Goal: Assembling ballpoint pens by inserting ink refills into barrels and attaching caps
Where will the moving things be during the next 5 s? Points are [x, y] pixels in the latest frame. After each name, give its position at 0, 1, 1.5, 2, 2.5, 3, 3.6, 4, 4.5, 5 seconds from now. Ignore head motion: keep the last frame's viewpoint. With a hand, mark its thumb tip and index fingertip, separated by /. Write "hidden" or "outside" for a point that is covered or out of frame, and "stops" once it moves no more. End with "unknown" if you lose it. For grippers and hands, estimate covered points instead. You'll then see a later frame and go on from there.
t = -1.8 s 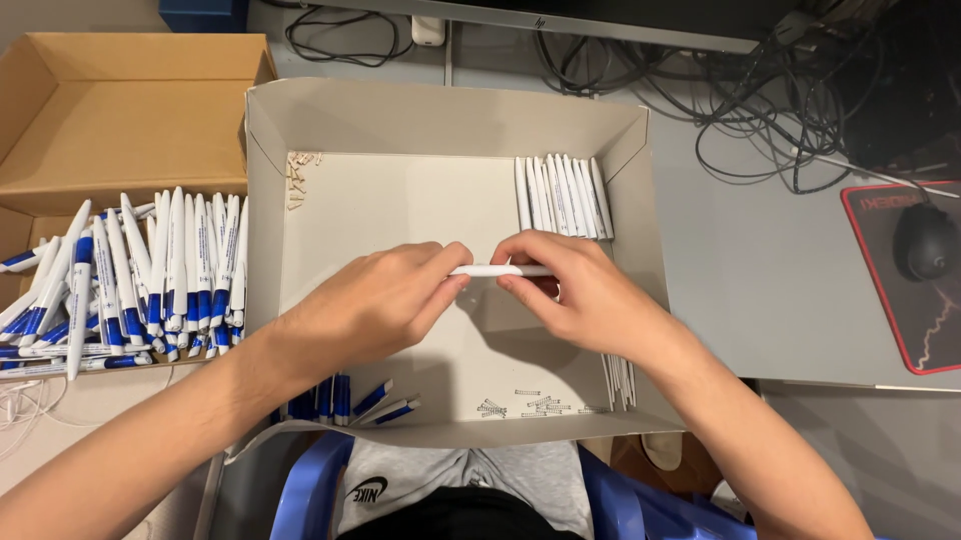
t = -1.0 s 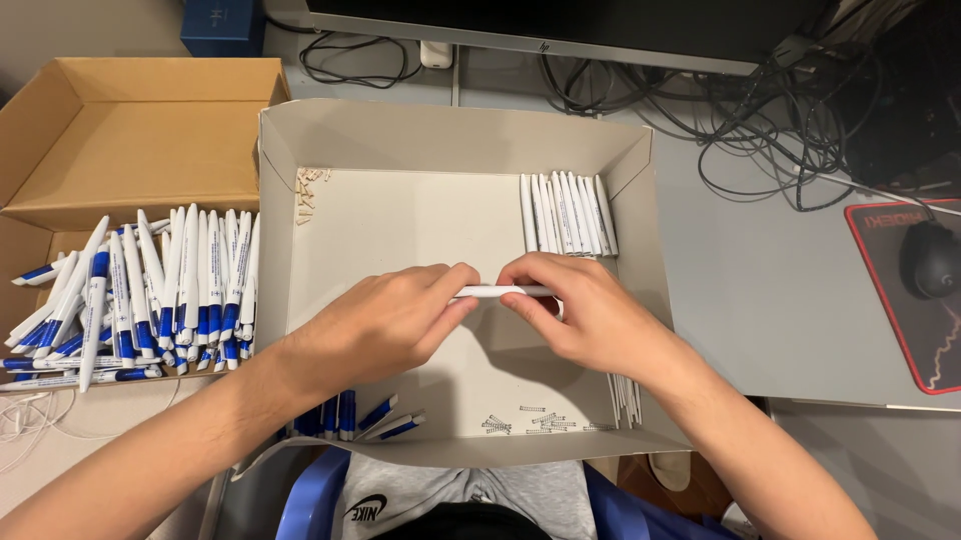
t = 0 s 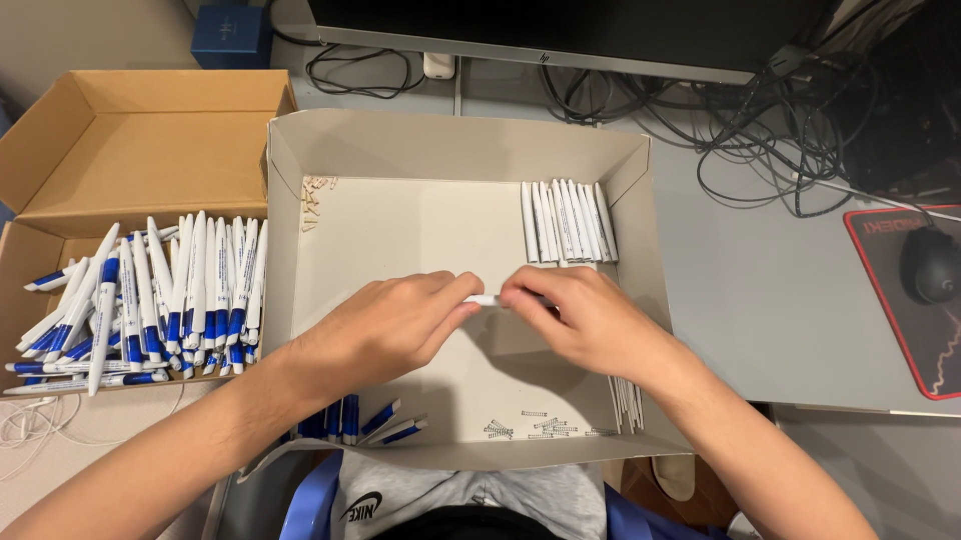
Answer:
white and blue ballpoint pen: [482, 300] [480, 307] [481, 305] [485, 305] [482, 307] [481, 313] [301, 221] [184, 279] [187, 283] [191, 288]
left hand: [464, 306]/[470, 304] [468, 316]/[471, 308] [465, 320]/[464, 310] [463, 308]/[460, 319] [462, 309]/[456, 321] [460, 317]/[458, 325] [288, 247]/[261, 252] [198, 296]/[158, 335] [286, 304]/[269, 294] [371, 399]/[388, 380]
right hand: [508, 292]/[510, 310] [506, 307]/[511, 325] [506, 305]/[504, 311] [505, 312]/[502, 313] [504, 318]/[497, 310] [510, 313]/[518, 335] [502, 332]/[532, 351] [571, 415]/[603, 395] [570, 438]/[617, 424] [555, 415]/[565, 403]

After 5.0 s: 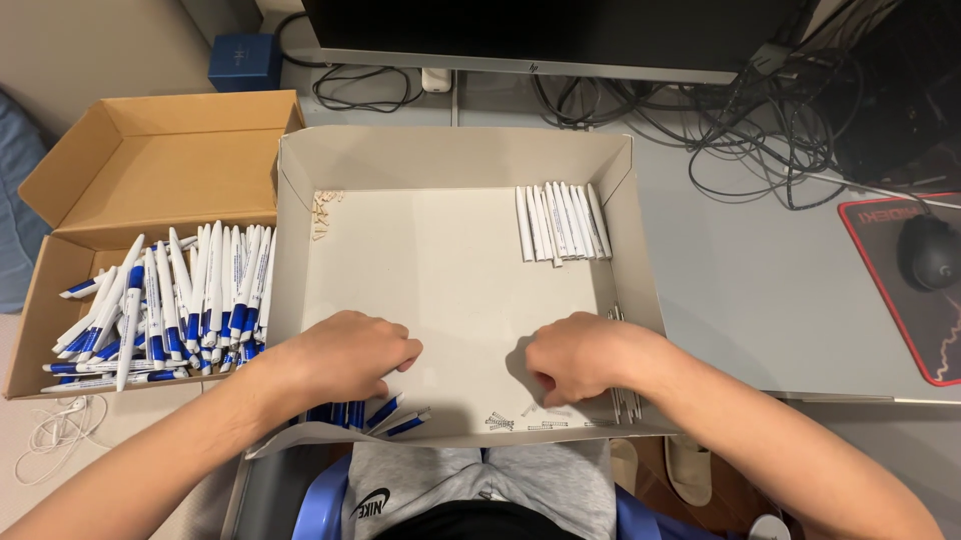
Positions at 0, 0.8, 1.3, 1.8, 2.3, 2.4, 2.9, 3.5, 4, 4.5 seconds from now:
small metal spring: hidden hidden hidden hidden [478, 346] [479, 345] [468, 315] [468, 287] [472, 289] [477, 293]
thin white ink refill: hidden hidden hidden hidden hidden hidden [614, 370] [546, 304] [536, 309] [540, 314]
left hand: [377, 389]/[393, 371] [389, 400]/[402, 387] [395, 396]/[402, 388] [451, 360]/[447, 335] [481, 342]/[472, 335] [475, 335]/[463, 336] [453, 315]/[449, 321] [455, 286]/[459, 279] stops
right hand: [551, 400]/[561, 389] [531, 380]/[534, 377] [533, 385]/[541, 380] [500, 353]/[509, 352] [490, 344]/[489, 354] [494, 332]/[491, 344] [593, 336]/[604, 329] [521, 301]/[527, 300] [511, 296]/[506, 295] [508, 303]/[507, 303]

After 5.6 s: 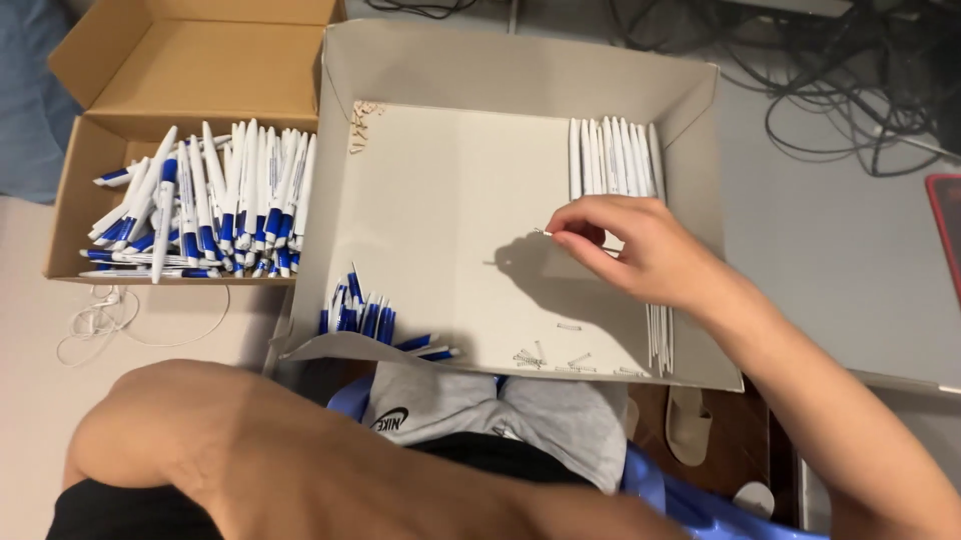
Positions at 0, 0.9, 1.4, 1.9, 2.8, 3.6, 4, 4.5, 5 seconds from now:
small metal spring: [539, 231] [545, 229] [543, 222] [541, 229] [550, 221] [553, 222] [608, 164] [605, 163] [563, 197]
thin white ink refill: [604, 249] [605, 245] [603, 242] [601, 248] [604, 249] [603, 228] [649, 198] [648, 195] [613, 210]
white pen barrel: [575, 160] [575, 160] [575, 160] [575, 160] [575, 160] [575, 160] [575, 160] [576, 170] [498, 198]
left hand: outside [314, 216]/[329, 213] unknown
right hand: [558, 238]/[547, 238] [558, 231]/[549, 226] [561, 226]/[559, 230] [560, 235]/[556, 235] [565, 233]/[563, 232] [571, 228]/[571, 228] [624, 178]/[624, 178] [622, 177]/[627, 181] [589, 207]/[583, 209]

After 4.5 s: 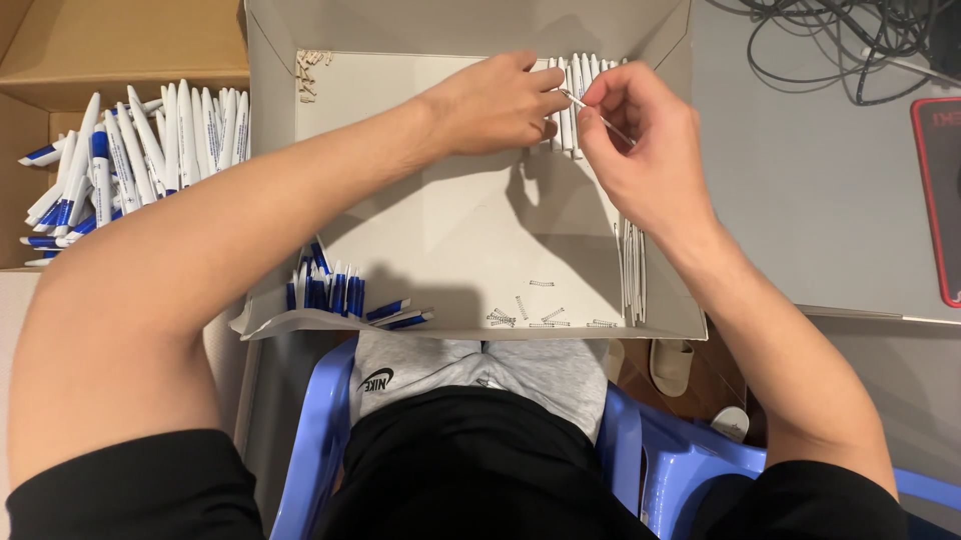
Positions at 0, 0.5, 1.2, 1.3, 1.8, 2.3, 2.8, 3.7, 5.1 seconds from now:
small metal spring: [568, 94] [525, 136] hidden hidden hidden hidden hidden hidden hidden
thin white ink refill: [614, 129] [578, 147] [531, 166] [522, 169] hidden hidden hidden hidden hidden
white pen barrel: [547, 104] [456, 142] [472, 178] [472, 179] [499, 175] [498, 190] [511, 197] stops
small beige plastic click piece: hidden hidden hidden hidden hidden hidden hidden [463, 151] [497, 181]
left hand: [518, 118]/[514, 135] [468, 147]/[464, 136] [482, 181]/[483, 173] [479, 183]/[483, 177] [491, 187]/[496, 178] [497, 196]/[485, 192] [430, 180]/[429, 154] [462, 153]/[466, 153] [490, 185]/[499, 181]
right hand: [587, 110]/[592, 114] [553, 146]/[546, 149] [546, 174]/[509, 155] [541, 176]/[505, 159] [509, 186]/[502, 168] [516, 195]/[503, 188] [523, 199]/[509, 189] [514, 202]/[514, 191] [512, 207]/[515, 199]

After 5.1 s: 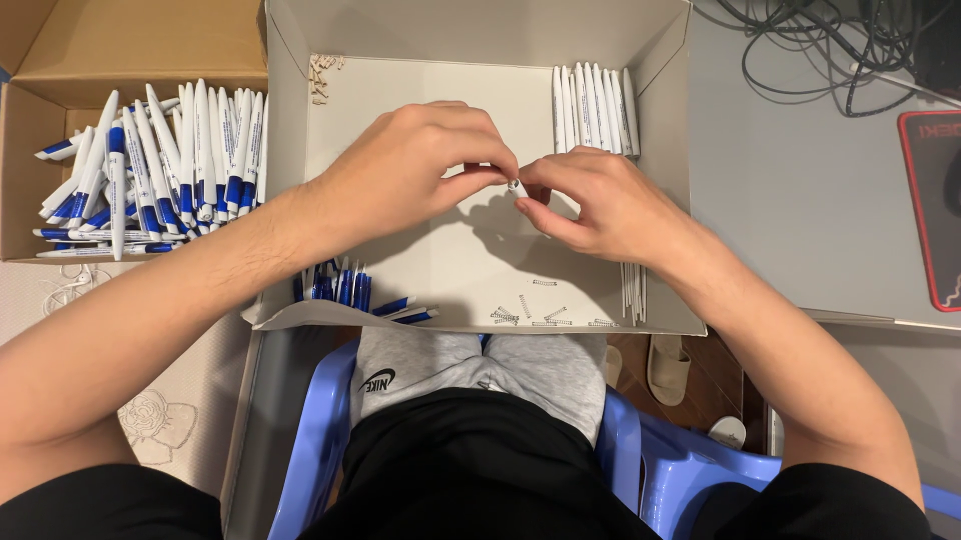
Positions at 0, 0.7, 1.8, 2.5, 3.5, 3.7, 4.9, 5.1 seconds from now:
blue and white pen cap: hidden hidden [367, 268] [437, 184] [469, 199] [468, 198] [462, 187] [465, 195]
left hand: [502, 182]/[511, 178] [512, 190]/[512, 177] [358, 270]/[372, 255] [455, 197]/[467, 160] [488, 211]/[488, 193] [484, 216]/[500, 192] [467, 197]/[475, 184] [470, 205]/[477, 194]
right hand: [522, 204]/[524, 197] [522, 202]/[526, 199] [527, 199]/[515, 195] [517, 194]/[505, 192] [512, 206]/[514, 203] [516, 198]/[515, 196] [526, 194]/[515, 180] [525, 187]/[519, 193]

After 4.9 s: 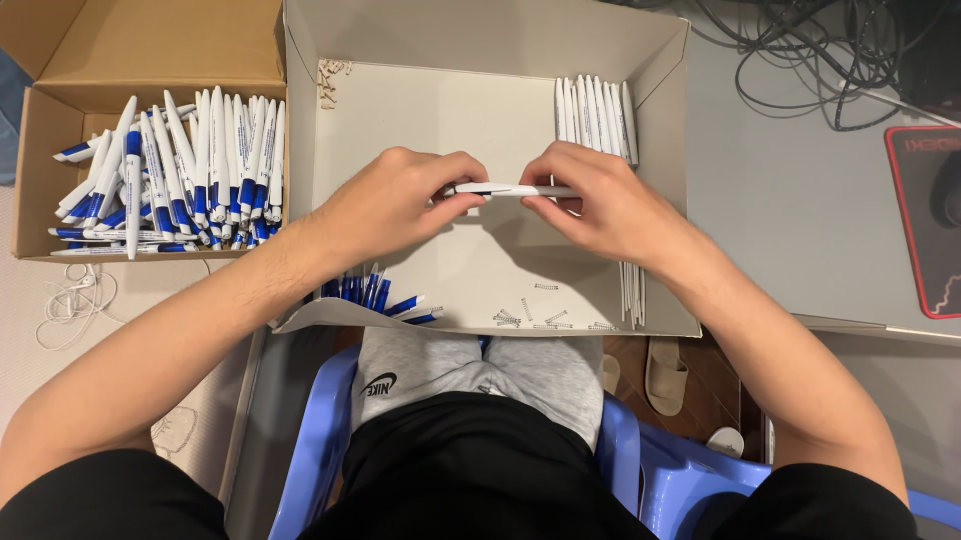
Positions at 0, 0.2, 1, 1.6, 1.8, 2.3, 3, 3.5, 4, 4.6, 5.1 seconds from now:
right hand: [532, 198]/[521, 184] [531, 191]/[525, 197] [529, 206]/[522, 191] [530, 197]/[525, 189] [530, 187]/[530, 199] [532, 182]/[537, 201] [531, 197]/[527, 186] [530, 197]/[528, 182] [531, 197]/[525, 185] [531, 195]/[529, 197] [532, 195]/[532, 204]

